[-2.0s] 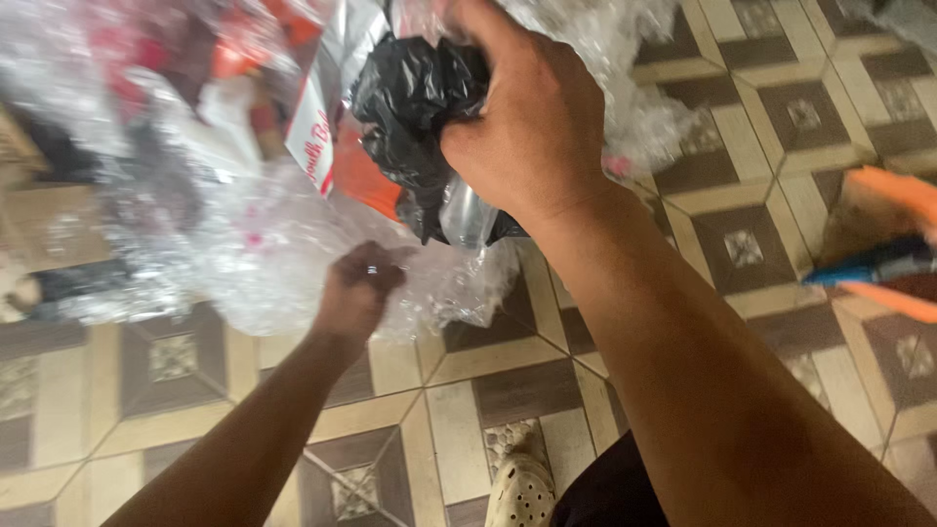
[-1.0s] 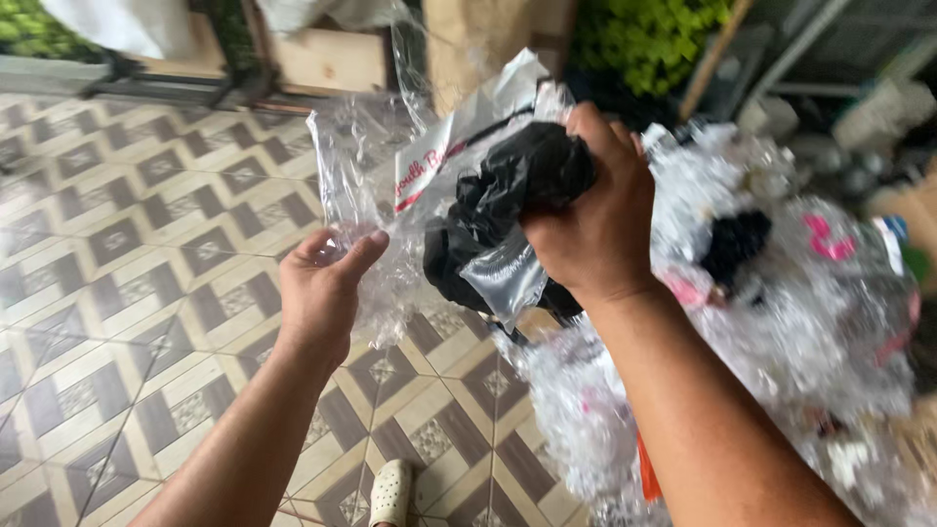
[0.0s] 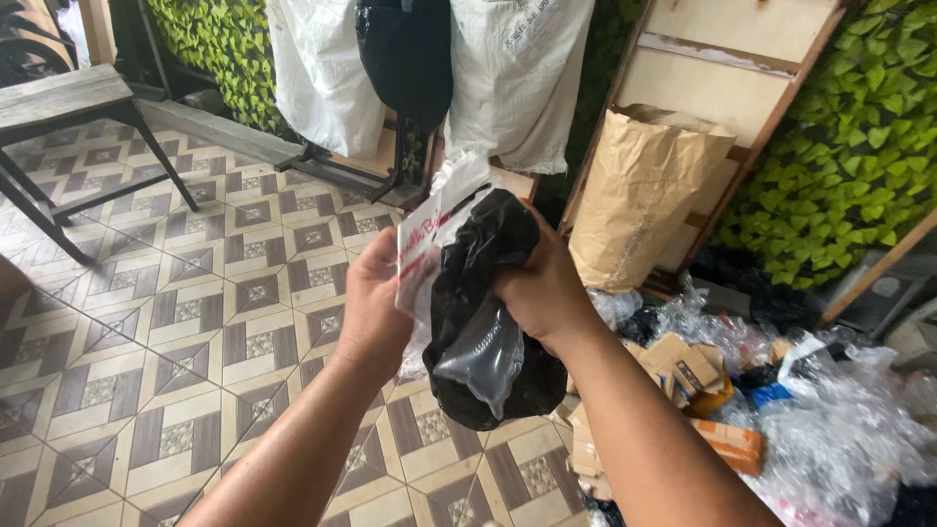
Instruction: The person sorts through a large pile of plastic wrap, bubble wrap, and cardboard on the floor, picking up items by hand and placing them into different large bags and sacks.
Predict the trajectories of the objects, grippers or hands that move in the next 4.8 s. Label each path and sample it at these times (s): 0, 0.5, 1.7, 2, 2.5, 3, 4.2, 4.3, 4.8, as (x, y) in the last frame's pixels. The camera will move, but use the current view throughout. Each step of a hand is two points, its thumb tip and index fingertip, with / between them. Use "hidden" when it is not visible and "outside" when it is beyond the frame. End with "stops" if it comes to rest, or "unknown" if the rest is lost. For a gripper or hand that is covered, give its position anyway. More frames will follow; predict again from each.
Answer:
bundle of black plastic bags and printed wrapper: (480, 293) (506, 137) (392, 17) (382, 32) (394, 17) outside outside outside hidden
crumpled clear plastic wrap: (414, 351) (423, 243) (354, 136) (368, 115) (381, 93) outside hidden hidden hidden
left hand: (430, 254)/(436, 238) (453, 209)/(413, 126) (361, 107)/(355, 89) (369, 80)/(366, 66) (391, 64)/(396, 59) outside (479, 61)/(478, 67) (477, 63)/(481, 70) (473, 48)/(481, 60)
right hand: (480, 265)/(478, 218) (519, 106)/(530, 80) (378, 20)/(388, 7) (379, 39)/(379, 34) (388, 29)/(392, 16) outside outside outside (484, 24)/(494, 17)

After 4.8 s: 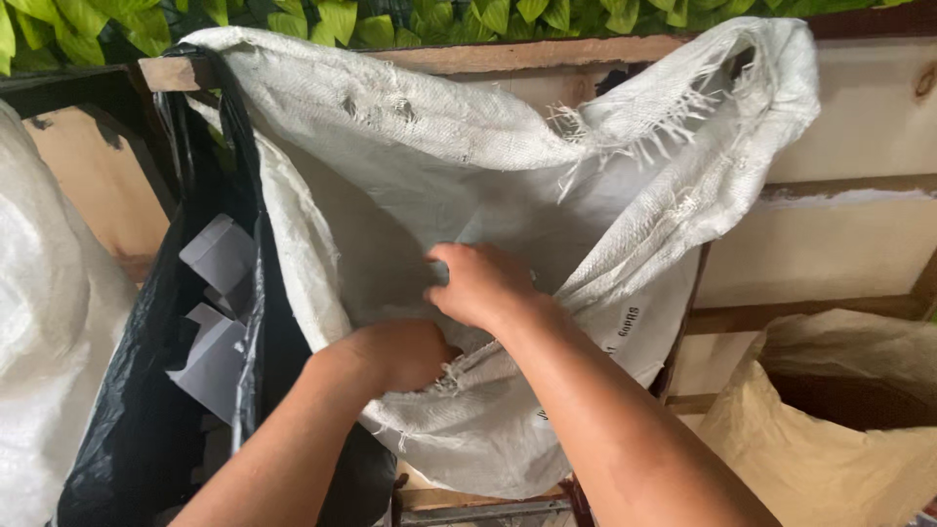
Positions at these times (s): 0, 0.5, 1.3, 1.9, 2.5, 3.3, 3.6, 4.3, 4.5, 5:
left hand: (428, 364)/(452, 368) (556, 308)/(561, 300) outside unknown
right hand: (430, 302)/(429, 265) (636, 338)/(658, 284) outside unknown

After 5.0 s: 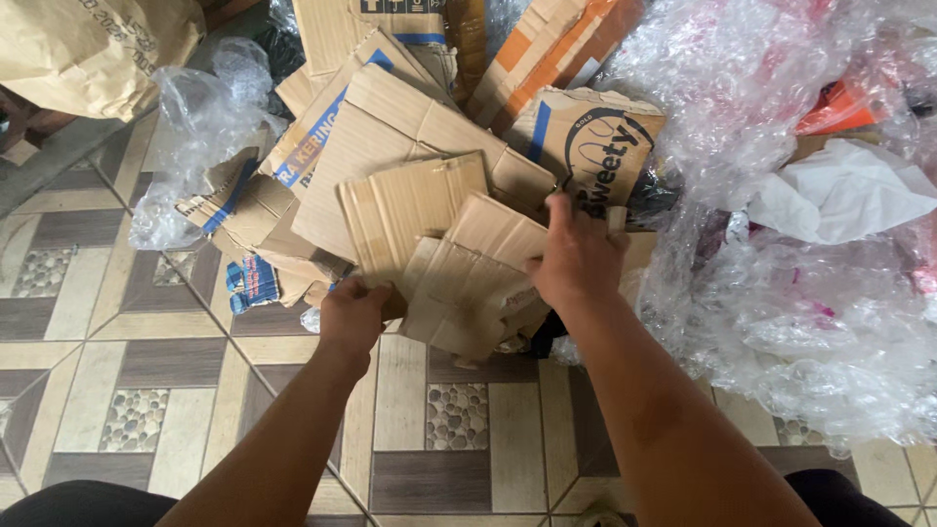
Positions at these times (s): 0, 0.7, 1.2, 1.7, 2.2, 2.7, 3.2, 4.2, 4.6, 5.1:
left hand: (388, 286)/(385, 294) outside unknown

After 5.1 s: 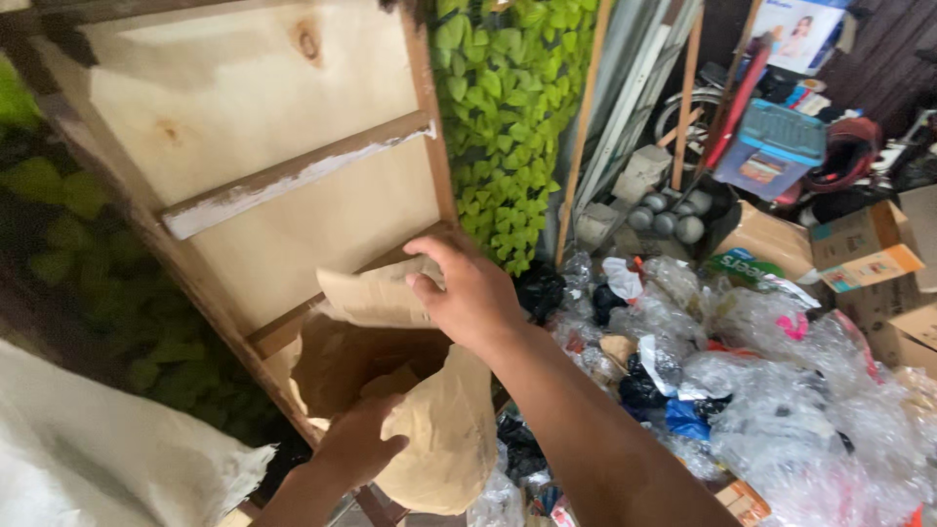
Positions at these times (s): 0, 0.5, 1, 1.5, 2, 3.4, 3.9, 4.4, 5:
left hand: (404, 440)/(399, 393) (411, 379)/(407, 351) (671, 477)/(673, 438) outside outside outside outside outside outside
right hand: (413, 275)/(414, 247) (463, 339)/(473, 308) outside outside outside outside outside outside outside

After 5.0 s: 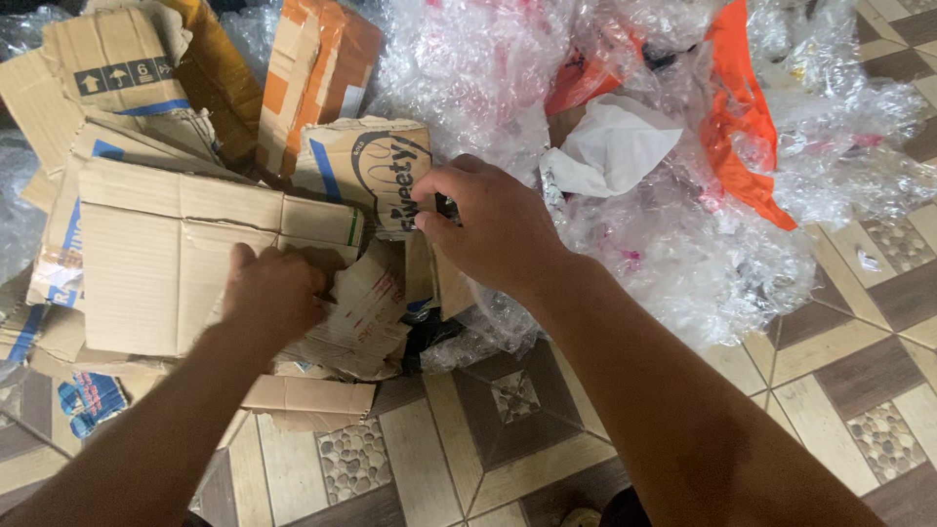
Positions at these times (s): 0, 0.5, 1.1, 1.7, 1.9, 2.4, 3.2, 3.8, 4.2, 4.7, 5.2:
wrinkled torn cardboard strip: (286, 325) (318, 191) (343, 235) (211, 144) (196, 173) (273, 133) (288, 209) (292, 190) hidden hidden hidden
large folded cardboard with green mark: (198, 256) (198, 256) (229, 296) (189, 97) (219, 37) (335, 81) (266, 104) (269, 83) outside hidden hidden
flattened carton with blue printed stripe: (70, 227) (70, 227) (70, 227) (70, 227) (70, 227) (70, 227) (273, 433) (274, 360) (96, 196) hidden hidden
left hand: (319, 319)/(309, 303) (261, 202)/(260, 184) (277, 261)/(269, 226) outside (51, 93)/(48, 79) (188, 242)/(150, 162) (296, 386)/(300, 354) (267, 309)/(271, 295) (50, 145)/(65, 140) unknown
right hand: (424, 221)/(425, 201) (376, 233)/(385, 166) (406, 249)/(412, 224) (366, 157)/(383, 145) (364, 165)/(361, 149) (384, 146)/(400, 141) (367, 204)/(394, 186) (375, 185)/(382, 163) outside unknown

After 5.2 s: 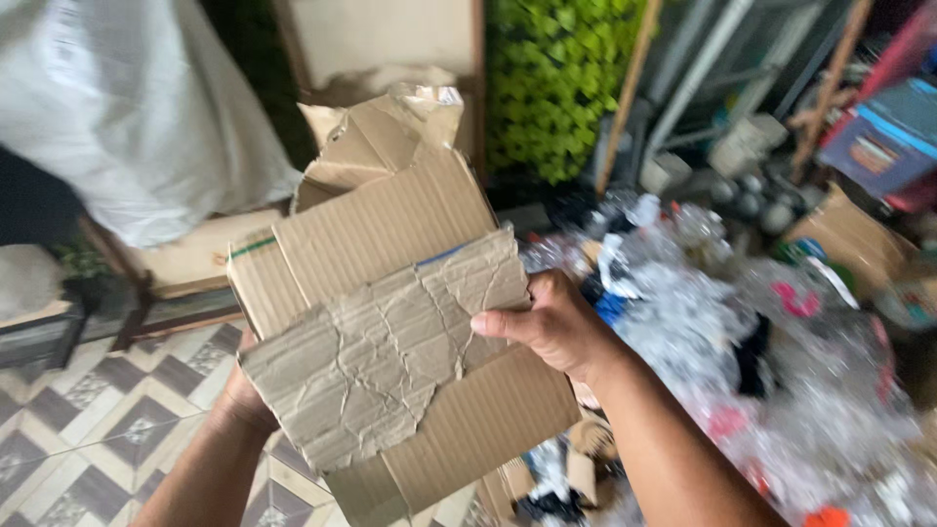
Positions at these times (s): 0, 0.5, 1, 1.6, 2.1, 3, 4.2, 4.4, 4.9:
wrinkled torn cardboard strip: (384, 348) (182, 292) (345, 75) (429, 36) (415, 13) hidden (338, 12) (342, 41) (337, 58)
large folded cardboard with green mark: (395, 300) (174, 242) (356, 93) (444, 59) (434, 28) outside (350, 35) (351, 30) (372, 34)
flattened carton with blue printed stripe: (378, 143) outside (133, 87) outside outside (347, 27) hidden hidden hidden
left hand: (313, 316)/(331, 295) (115, 295)/(129, 277) (151, 165)/(160, 171) outside (316, 27)/(312, 14) (360, 164)/(362, 166) (361, 154)/(365, 154) (364, 157)/(361, 162) (360, 137)/(363, 142)
right hand: (479, 325)/(464, 299) (269, 251)/(260, 236) (384, 103)/(391, 99) (455, 64)/(461, 71) (438, 38)/(446, 40) outside (359, 9)/(354, 6) (366, 26)/(358, 7) (367, 77)/(365, 64)

